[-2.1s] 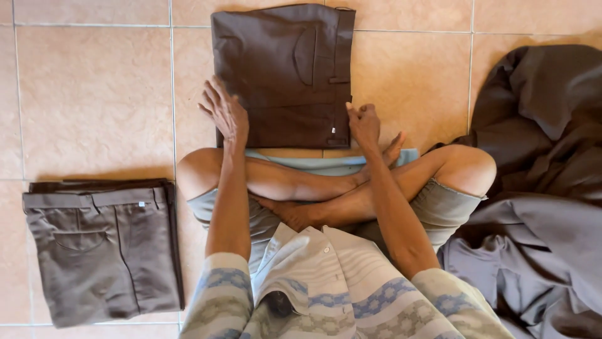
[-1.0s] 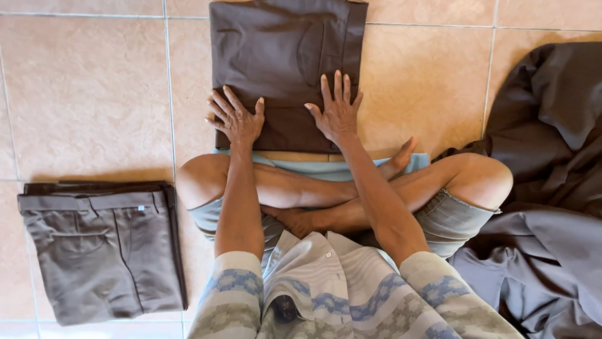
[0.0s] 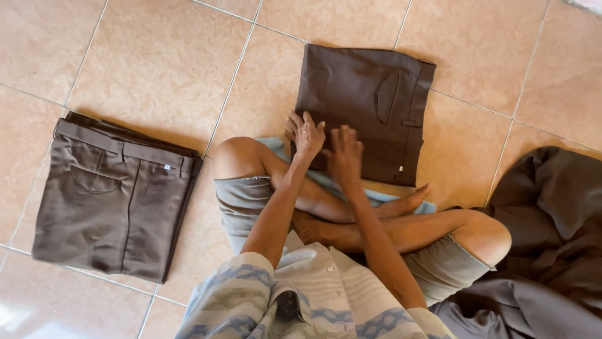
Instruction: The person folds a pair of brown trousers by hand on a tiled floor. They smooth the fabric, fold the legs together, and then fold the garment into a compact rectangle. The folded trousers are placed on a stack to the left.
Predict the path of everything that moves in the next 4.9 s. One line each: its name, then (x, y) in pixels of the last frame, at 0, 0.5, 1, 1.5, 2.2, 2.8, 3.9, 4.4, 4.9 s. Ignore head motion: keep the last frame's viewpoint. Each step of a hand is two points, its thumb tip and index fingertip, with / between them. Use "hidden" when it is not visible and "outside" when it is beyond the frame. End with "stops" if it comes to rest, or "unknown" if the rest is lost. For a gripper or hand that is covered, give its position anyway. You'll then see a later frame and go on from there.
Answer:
left hand: (324, 124)/(304, 112) (328, 84)/(310, 66) (330, 59)/(308, 42) (305, 141)/(294, 126) (328, 126)/(311, 101) (340, 140)/(318, 111) (289, 124)/(285, 120) (332, 134)/(309, 106) (304, 115)/(284, 98)
right hand: (323, 149)/(335, 129) (309, 155)/(312, 134) (312, 152)/(313, 131) (315, 158)/(318, 137) (385, 146)/(413, 145) (367, 146)/(389, 132) (397, 149)/(409, 150) (379, 142)/(399, 130) (398, 141)/(425, 143)

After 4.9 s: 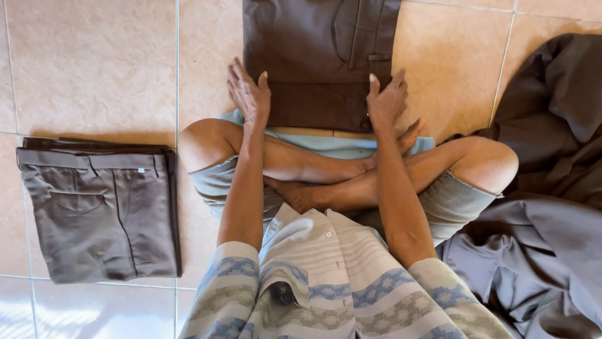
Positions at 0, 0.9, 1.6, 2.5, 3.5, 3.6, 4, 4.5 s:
brown trousers: (318, 57) (320, 55) (314, 52) (38, 187) (103, 215) (102, 215) (122, 186) (122, 186)
left hand: (264, 72)/(235, 59) (269, 74)/(240, 69) (253, 76)/(238, 58) outside (130, 260)/(102, 276) (128, 262)/(103, 275) (140, 254)/(112, 266) (193, 187)/(165, 179)
right hand: (374, 75)/(405, 69) (364, 73)/(391, 74) (367, 49)/(379, 49) (14, 149)/(26, 135) (112, 181)/(106, 160) (114, 178)/(107, 159) (128, 175)/(120, 147) (302, 125)/(321, 88)

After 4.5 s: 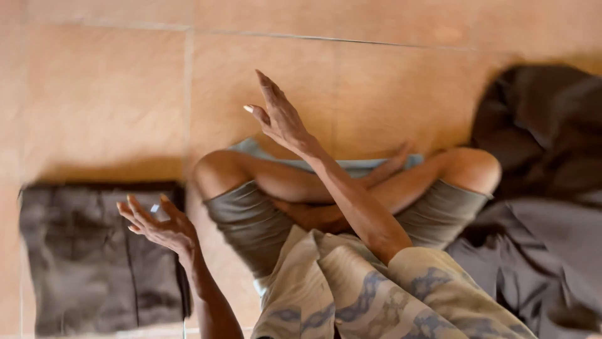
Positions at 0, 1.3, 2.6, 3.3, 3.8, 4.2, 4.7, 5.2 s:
brown trousers: hidden (537, 144) (503, 123) (373, 13) (248, 66) (244, 58) (231, 66) (222, 66)
left hand: (163, 200)/(131, 198) (488, 159)/(489, 122) (462, 108)/(482, 97) (320, 31)/(317, 13) (217, 92)/(204, 100) (218, 89)/(216, 96) (183, 18)/(132, 18) (268, 113)/(260, 98)
right hand: (250, 107)/(257, 69) (499, 176)/(554, 183) (415, 139)/(459, 146) (375, 37)/(393, 12) (322, 88)/(343, 53) (283, 64)/(280, 43) (213, 135)/(222, 125) (228, 93)/(221, 49)

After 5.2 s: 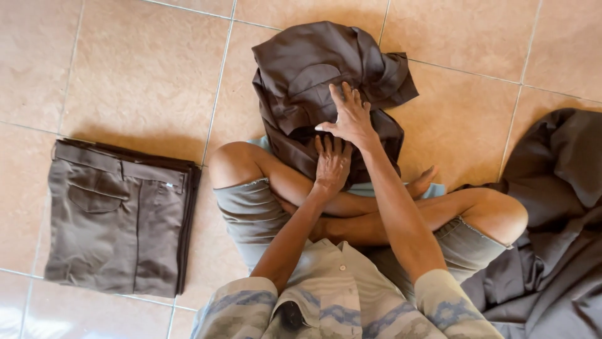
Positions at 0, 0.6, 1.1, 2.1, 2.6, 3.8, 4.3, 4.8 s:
brown trousers: (325, 99) (323, 96) (325, 103) (326, 110) (312, 110) (320, 118) (309, 127) (313, 116)
left hand: (347, 156)/(347, 140) (249, 101)/(247, 92) (311, 105)/(299, 83) (352, 130)/(345, 105) (349, 146)/(337, 123) (398, 136)/(399, 83) (311, 72)/(310, 68) (267, 40)/(271, 45)
right hand: (319, 128)/(331, 86) (401, 130)/(392, 120) (425, 85)/(417, 81) (405, 128)/(424, 129) (406, 120)/(416, 107) (403, 128)/(410, 109) (402, 124)/(396, 121) (363, 180)/(382, 179)

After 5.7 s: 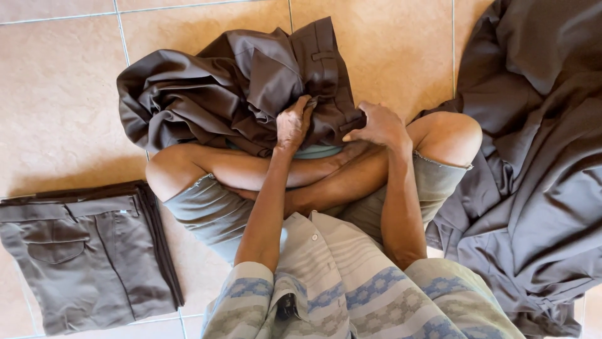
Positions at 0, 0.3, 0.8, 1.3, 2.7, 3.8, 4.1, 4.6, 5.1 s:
brown trousers: (246, 94) (242, 88) (223, 92) (205, 74) (269, 52) (297, 64) (299, 64) (298, 66) (289, 56)
left hand: (312, 106)/(310, 99) (307, 75)/(301, 68) (296, 67)/(303, 73) (108, 69)/(118, 83) (104, 100)/(102, 104) (113, 118)/(109, 120) (111, 118)/(105, 122) (111, 121)/(107, 120) (108, 123)/(107, 123)
right hand: (343, 139)/(357, 114) (346, 113)/(351, 100) (317, 77)/(311, 62) (240, 163)/(236, 145) (290, 131)/(291, 86) (333, 62)/(335, 63) (359, 62)/(355, 57) (332, 97)/(335, 81) (366, 67)/(350, 56)

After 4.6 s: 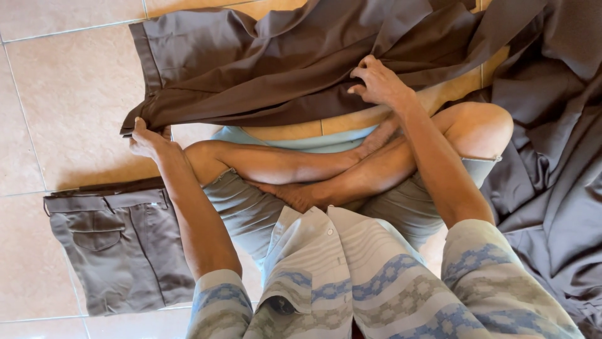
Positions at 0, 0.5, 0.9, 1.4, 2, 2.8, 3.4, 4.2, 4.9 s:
brown trousers: (315, 61) (306, 51) (308, 51) (311, 56) (244, 78) (238, 3) (277, 55) (257, 55) (259, 56)
left hand: (141, 119)/(138, 119) (139, 122)/(137, 122) (140, 107)/(105, 131) (303, 76)/(310, 60) (137, 65)/(135, 44) (101, 27)/(97, 2) (263, 90)/(259, 78) (256, 107)/(255, 98) (255, 101)/(255, 100)
right hand: (350, 91)/(353, 75) (385, 59)/(368, 49) (382, 60)/(364, 46) (341, 73)/(333, 71) (355, 71)/(360, 65) outside (396, 75)/(391, 61) (400, 66)/(406, 68) (394, 69)/(402, 70)

